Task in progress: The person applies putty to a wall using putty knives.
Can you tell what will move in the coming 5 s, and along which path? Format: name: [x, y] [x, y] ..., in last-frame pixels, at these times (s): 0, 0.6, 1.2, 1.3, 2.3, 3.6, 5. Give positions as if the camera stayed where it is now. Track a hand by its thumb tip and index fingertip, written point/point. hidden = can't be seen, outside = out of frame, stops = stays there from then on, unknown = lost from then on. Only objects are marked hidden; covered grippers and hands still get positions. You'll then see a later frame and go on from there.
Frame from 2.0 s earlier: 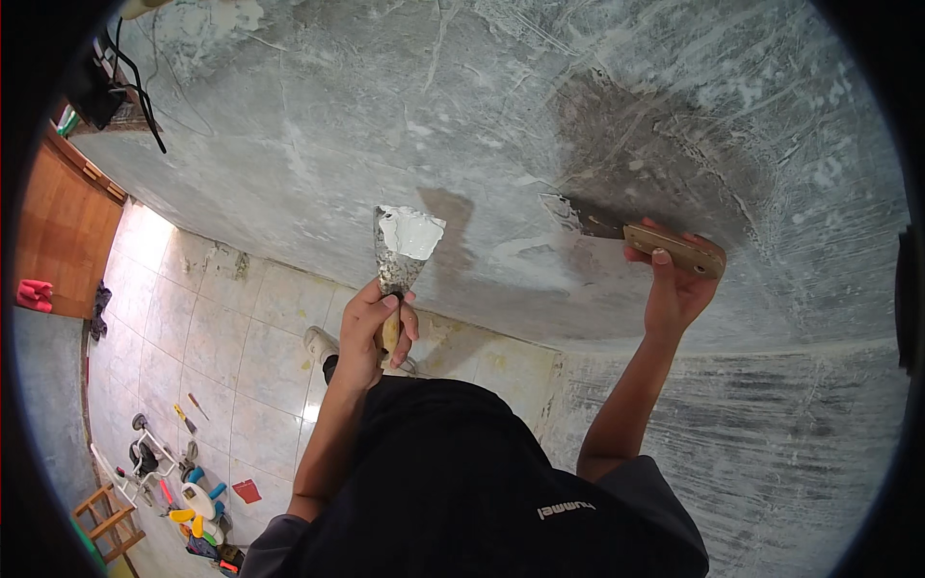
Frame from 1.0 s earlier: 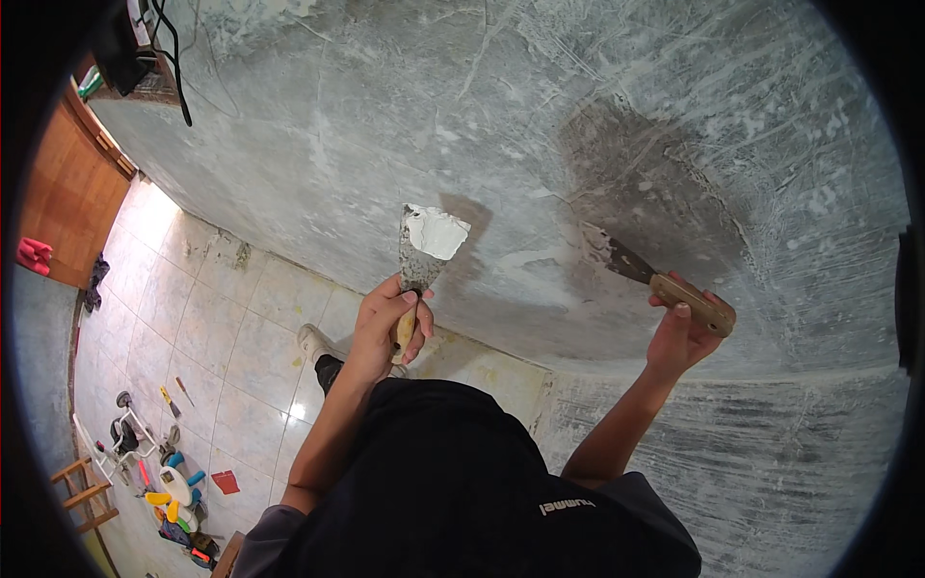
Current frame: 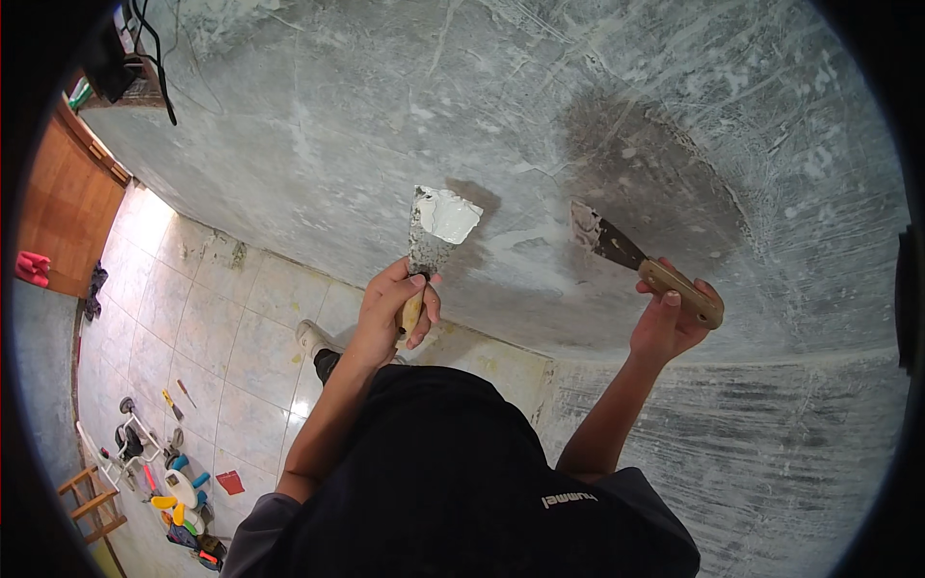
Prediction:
wooden-handled putty knife with speckled blade and a blob of white putty: [425, 262] [419, 265] [425, 267] [427, 268] [427, 278] [390, 286] [387, 286]
wooden-handled putty knife with dark blade and putty-smeared edge: [643, 264] [632, 258] [624, 252] [625, 251] [564, 364] [515, 274] [485, 264]
left hand: [415, 274]/[434, 278] [412, 277]/[430, 281] [417, 279]/[435, 284] [419, 280]/[436, 284] [420, 289]/[435, 293] [378, 298]/[399, 302] [375, 299]/[397, 305]
right hand: [661, 288]/[692, 277] [654, 281]/[682, 271] [653, 285]/[679, 274] [654, 282]/[680, 271] [572, 375]/[566, 358] [514, 295]/[521, 284] [493, 292]/[506, 278]

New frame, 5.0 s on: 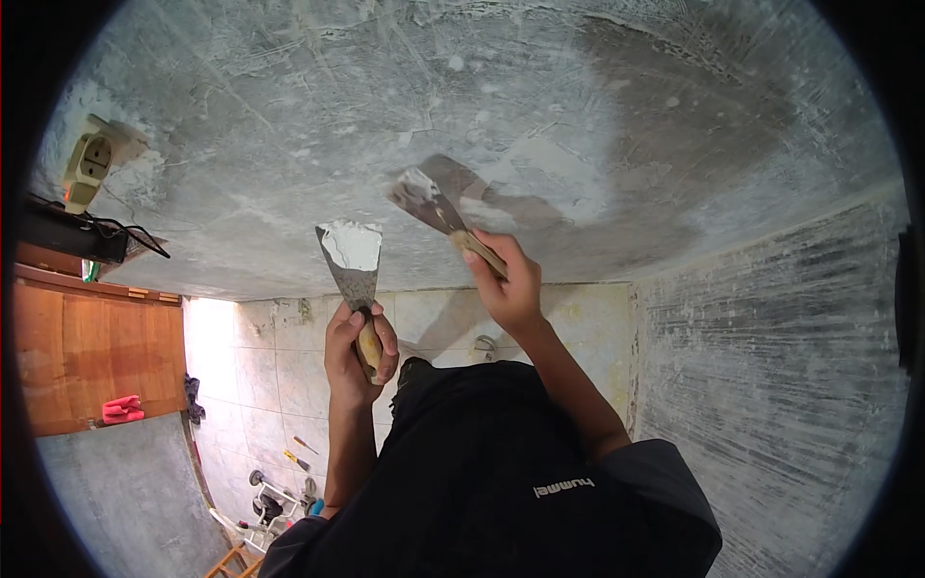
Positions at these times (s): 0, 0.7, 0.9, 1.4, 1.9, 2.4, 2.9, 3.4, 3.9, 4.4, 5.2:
wooden-handled putty knife with speckled blade and a blob of white putty: [358, 295] [364, 292] [365, 295] [376, 309] [378, 312] [374, 313] [389, 328] [419, 305] [454, 264] [454, 251] [443, 253]
wooden-handled putty knife with dark blade and putty-smeared edge: [455, 231] [550, 250] [559, 207] [558, 150] [574, 145] [584, 145] [589, 126] [551, 127] [564, 111] [568, 112] [603, 160]
left hand: [351, 310]/[375, 307] [357, 307]/[381, 303] [359, 312]/[383, 306] [371, 324]/[394, 316] [372, 326]/[395, 318] [369, 327]/[391, 319] [383, 339]/[406, 332] [420, 320]/[440, 311] [454, 278]/[474, 269] [451, 260]/[471, 252] [442, 260]/[460, 255]
right hand: [475, 253]/[483, 234] [573, 263]/[576, 241] [587, 225]/[584, 195] [592, 167]/[572, 141] [607, 157]/[585, 139] [613, 154]/[588, 133] [626, 134]/[598, 109] [590, 137]/[565, 110] [600, 114]/[575, 96] [601, 113]/[581, 97] [636, 159]/[613, 118]

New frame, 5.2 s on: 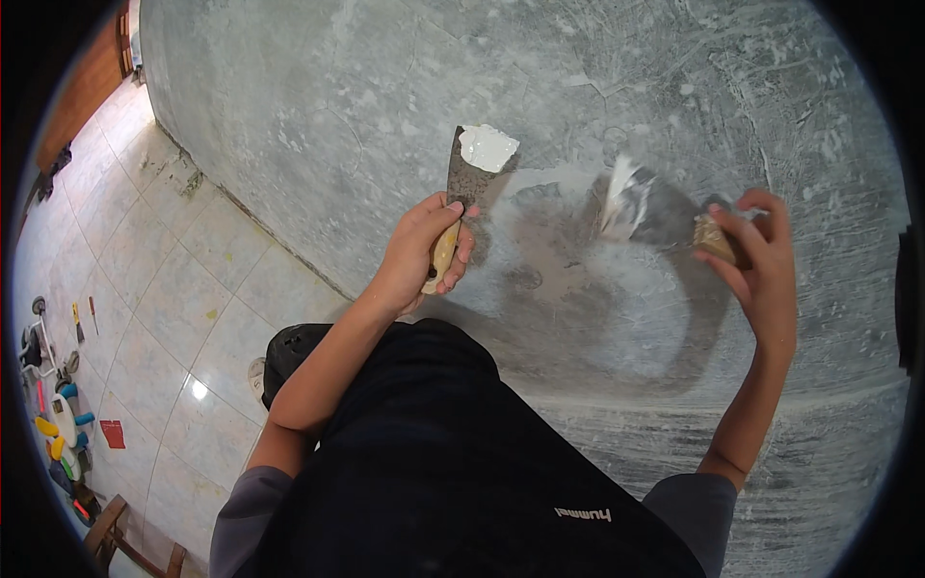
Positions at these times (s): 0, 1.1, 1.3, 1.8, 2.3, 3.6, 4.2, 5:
wooden-handled putty knife with speckled blade and a blob of white putty: [462, 197] [472, 211] [470, 208] [470, 210] [469, 213] [451, 208] [443, 174] [456, 204]
wooden-handled putty knife with dark blade and putty-smeared edge: [688, 228] [684, 169] [692, 173] [685, 180] [673, 175] [650, 225] [575, 281] [560, 288]
left hand: [457, 202]/[473, 215] [466, 220]/[481, 230] [465, 220]/[483, 229] unknown
right hand: [710, 243]/[726, 205] [699, 175]/[735, 206] [704, 180]/[737, 209] [695, 182]/[740, 220] [688, 180]/[733, 219] [667, 252]/[657, 262] [579, 305]/[575, 302] [558, 319]/[565, 318]

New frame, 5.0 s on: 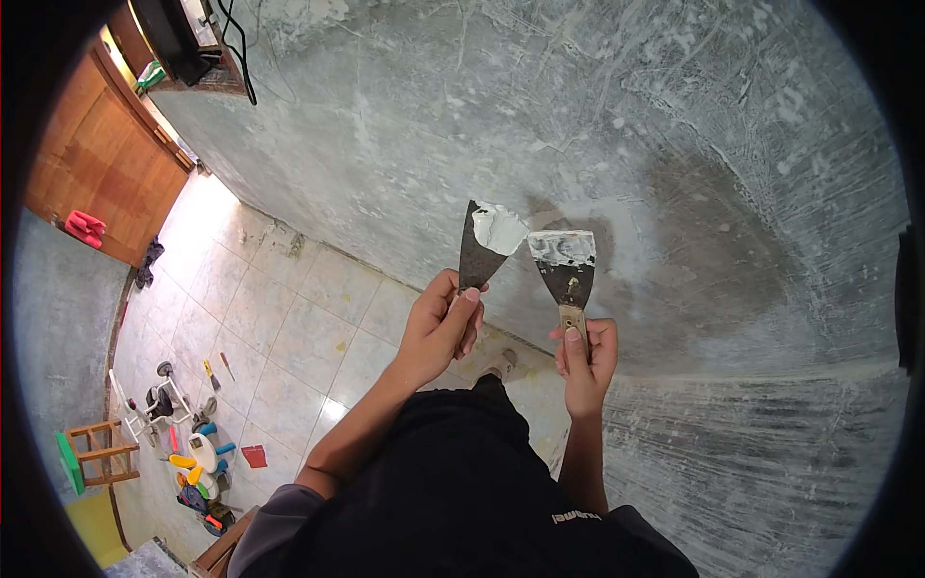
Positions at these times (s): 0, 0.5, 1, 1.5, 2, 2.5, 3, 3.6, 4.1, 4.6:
wooden-handled putty knife with speckled blade and a blob of white putty: [473, 277] [472, 282] [463, 275] [463, 272] [456, 279] [435, 256] [427, 250] [436, 260] [440, 261] [446, 264]
wooden-handled putty knife with dark blade and putty-smeared edge: [571, 306] [568, 314] [560, 321] [544, 321] [535, 321] [546, 324] [622, 290] [630, 219] [636, 222] [647, 229]
left hand: [472, 289]/[483, 293] [475, 296]/[478, 295] [463, 287]/[468, 290] [456, 288]/[455, 290] [444, 288]/[443, 280] [427, 271]/[435, 272] [419, 260]/[435, 267] [428, 269]/[444, 276] [433, 270]/[447, 279] [438, 274]/[453, 282]
right hand: [570, 330]/[579, 328] [573, 335]/[576, 339] [574, 336]/[570, 344] [559, 335]/[555, 342] [554, 333]/[551, 341] [563, 336]/[561, 346] [627, 310]/[643, 294] [652, 240]/[644, 222] [655, 242]/[648, 226] [664, 248]/[659, 229]

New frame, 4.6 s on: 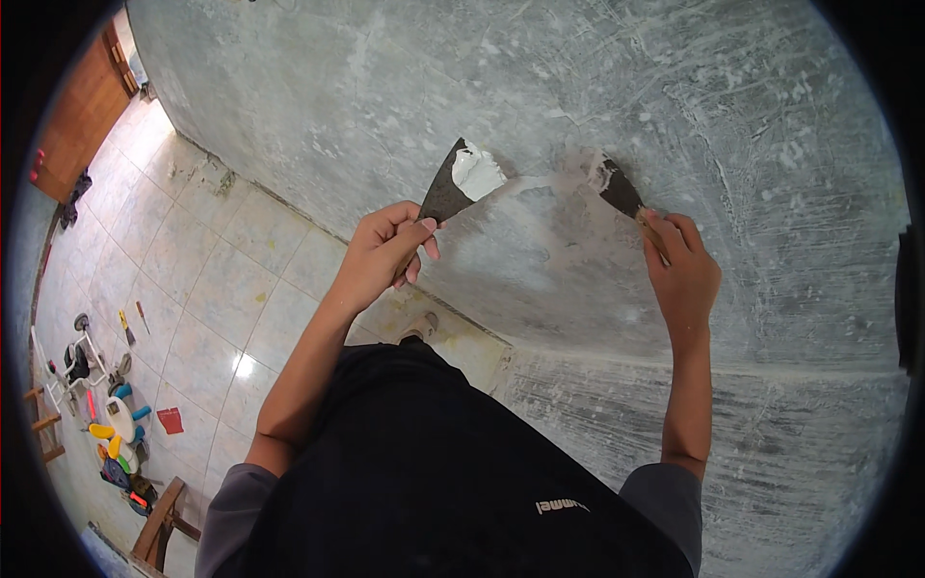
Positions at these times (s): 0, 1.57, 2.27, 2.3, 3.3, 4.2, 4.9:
wooden-handled putty knife with dark blade and putty-smeared edge: [639, 212] [619, 181] [646, 196] [651, 197] [643, 182] [666, 187] [630, 167]
right hand: [651, 232]/[652, 215] [640, 201]/[640, 180] [663, 217]/[659, 198] [663, 218]/[660, 200] [661, 200]/[663, 178] [681, 210]/[684, 183] [658, 191]/[657, 164]

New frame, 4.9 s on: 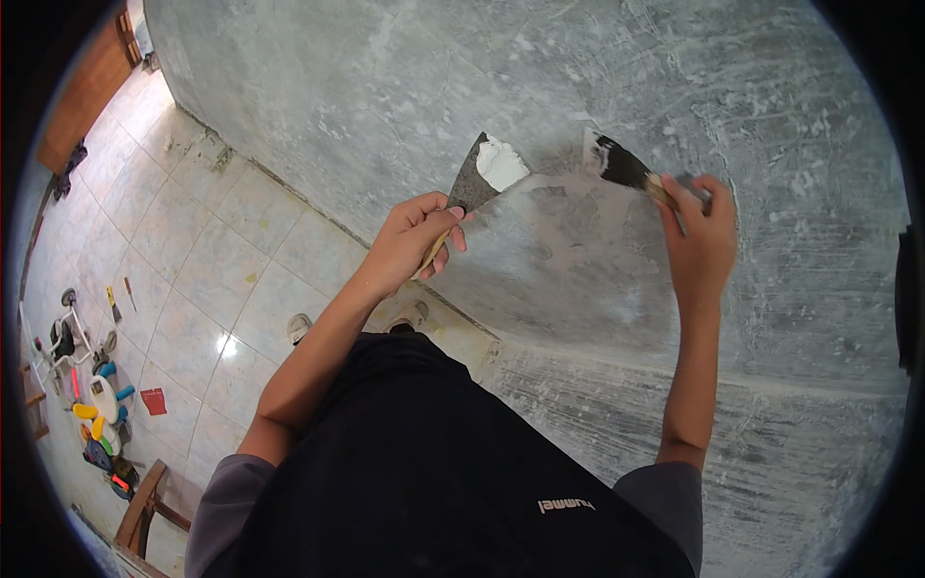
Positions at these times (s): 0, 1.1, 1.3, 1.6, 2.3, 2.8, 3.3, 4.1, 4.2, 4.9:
wooden-handled putty knife with speckled blade and a blob of white putty: hidden [416, 230] [416, 222] [447, 158] [483, 117] [497, 82] [460, 94] [461, 98] stops
wooden-handled putty knife with dark blade and putty-smeared edge: [647, 179] [589, 296] [509, 300] [504, 249] [512, 226] [499, 199] [528, 214] [628, 225] [634, 231] [651, 179]
right hand: [672, 205]/[675, 180] [577, 303]/[585, 301] [492, 304]/[497, 303] [489, 252]/[500, 250] [489, 241]/[506, 229] [478, 216]/[491, 208] [515, 224]/[537, 222] [627, 255]/[647, 240] [634, 253]/[656, 243] [660, 194]/[675, 186]

